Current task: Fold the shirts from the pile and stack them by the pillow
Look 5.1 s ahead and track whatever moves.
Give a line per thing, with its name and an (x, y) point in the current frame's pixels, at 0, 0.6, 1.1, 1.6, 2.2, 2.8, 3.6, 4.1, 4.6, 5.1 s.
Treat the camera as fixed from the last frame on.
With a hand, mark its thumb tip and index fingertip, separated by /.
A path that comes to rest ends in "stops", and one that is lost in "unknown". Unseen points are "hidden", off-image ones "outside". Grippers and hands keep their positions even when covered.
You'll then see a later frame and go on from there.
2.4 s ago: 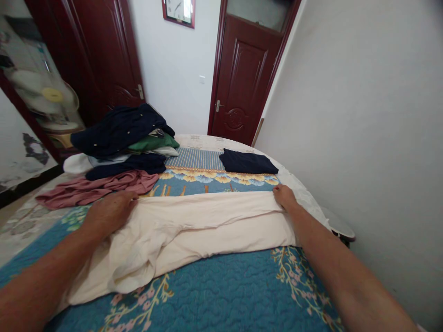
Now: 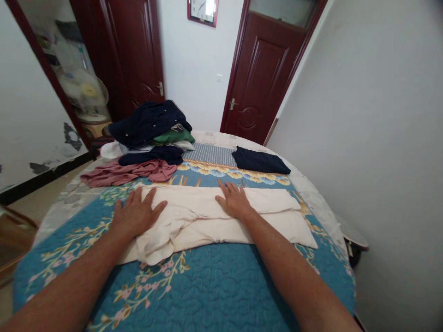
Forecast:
left hand: (164, 202)/(154, 188) (164, 202)/(151, 189) (170, 211)/(172, 203) (165, 212)/(170, 205) (166, 230)/(176, 202) (151, 220)/(168, 209) (148, 213)/(148, 216) (156, 209)/(154, 206) (152, 209)/(159, 200) (151, 204)/(155, 196)
right hand: (217, 197)/(221, 185) (284, 196)/(288, 191) (235, 219)/(229, 207) (182, 226)/(173, 217) (197, 203)/(197, 202) (195, 212)/(196, 208) (193, 213)/(192, 211) (194, 200)/(194, 206) (194, 201)/(193, 207) (197, 197)/(196, 197)

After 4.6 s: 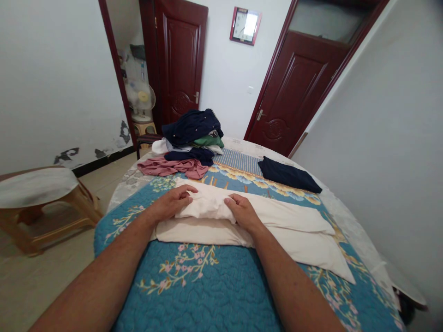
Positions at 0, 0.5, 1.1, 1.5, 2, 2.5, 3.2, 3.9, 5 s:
left hand: (194, 200)/(197, 194) (191, 196)/(193, 189) (188, 197)/(194, 190) (198, 199)/(194, 193) (192, 192)/(188, 195) (205, 212)/(209, 199) (178, 187)/(173, 178) (180, 186)/(178, 178) (179, 197)/(181, 182)
right hand: (227, 200)/(226, 206) (229, 197)/(227, 197) (234, 201)/(229, 196) (232, 203)/(230, 197) (233, 203)/(230, 198) (207, 217)/(210, 201) (215, 215)/(221, 200) (214, 219)/(221, 201) (211, 216)/(210, 217)

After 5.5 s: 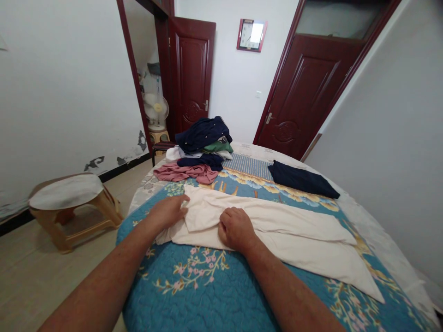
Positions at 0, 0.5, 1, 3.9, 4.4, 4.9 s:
cream shirt: (255, 228) (252, 224) (251, 223) (246, 219) (241, 220) (243, 221)
left hand: (184, 209)/(188, 200) (206, 202)/(207, 198) (215, 200)/(217, 192) unknown
right hand: (222, 224)/(223, 224) (239, 207)/(237, 201) (239, 206)/(239, 202) (306, 234)/(311, 221) (350, 232)/(355, 240) (349, 235)/(349, 238)

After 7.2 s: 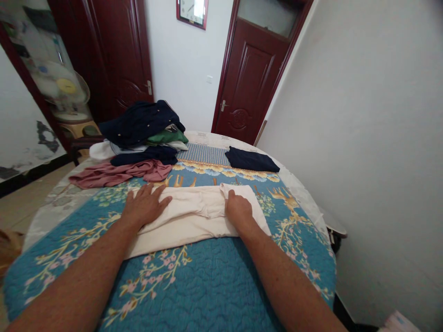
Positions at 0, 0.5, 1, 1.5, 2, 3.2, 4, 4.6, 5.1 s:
cream shirt: (194, 215) (193, 215) (195, 216) (195, 216) (173, 219) (167, 221) (170, 218) stops
left hand: (170, 197)/(165, 186) (169, 197)/(164, 185) (158, 193)/(154, 181) (133, 187)/(134, 186) (133, 187)/(133, 184) (186, 233)/(192, 227) (202, 202)/(202, 190) (206, 216)/(204, 197) (192, 246)/(193, 215)
right hand: (229, 200)/(231, 198) (217, 226)/(221, 223) (256, 204)/(260, 203) (250, 199)/(248, 197) (215, 188)/(217, 190) (200, 212)/(203, 196) (205, 228)/(209, 206) (222, 243)/(215, 224) (205, 199)/(207, 188)

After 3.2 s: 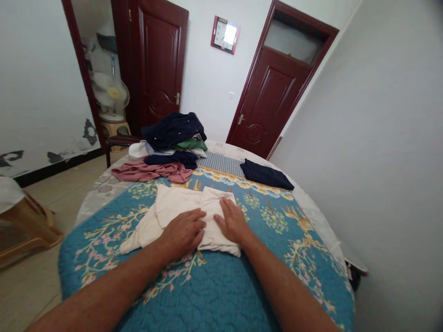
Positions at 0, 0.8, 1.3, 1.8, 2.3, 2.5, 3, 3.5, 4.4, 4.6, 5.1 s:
cream shirt: (187, 219) (189, 218) (192, 218) (192, 219) (192, 221) (193, 220) (217, 223) (239, 223) (223, 221) (218, 219) (217, 219)
left hand: (203, 234)/(208, 229) (218, 207)/(218, 197) (221, 221)/(221, 203) (207, 248)/(210, 218) (208, 255)/(215, 234) (206, 253)/(212, 234) (232, 258)/(235, 237) (197, 200)/(197, 201) (195, 197)/(196, 195) (194, 193)/(195, 194) (202, 204)/(205, 197)
right hand: (216, 217)/(219, 202) (220, 233)/(224, 212) (237, 250)/(231, 230) (220, 205)/(222, 195) (232, 199)/(236, 192) (228, 204)/(233, 197) (247, 207)/(247, 199) (274, 219)/(272, 223) (235, 196)/(237, 197) (214, 201)/(216, 201) (224, 211)/(217, 209)

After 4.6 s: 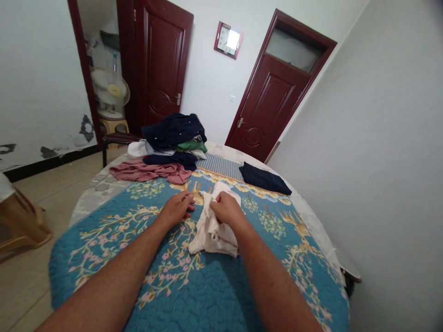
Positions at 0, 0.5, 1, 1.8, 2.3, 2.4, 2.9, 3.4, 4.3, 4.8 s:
cream shirt: (217, 222) (217, 222) (218, 221) (214, 223) (217, 221) (218, 222) (219, 222) (217, 222) (236, 221) (258, 227)
left hand: (194, 195)/(195, 196) (203, 207)/(206, 199) (208, 231)/(204, 212) (216, 201)/(215, 193) (216, 199)/(212, 189) (217, 204)/(212, 193) (209, 240)/(207, 215) (199, 222)/(199, 212) stops
right hand: (215, 204)/(216, 204) (224, 214)/(217, 212) (221, 206)/(222, 196) (222, 217)/(231, 204) (214, 275)/(216, 236) (221, 263)/(221, 232) (225, 208)/(228, 197) (241, 210)/(241, 203) (252, 225)/(245, 207) (288, 234)/(273, 224)

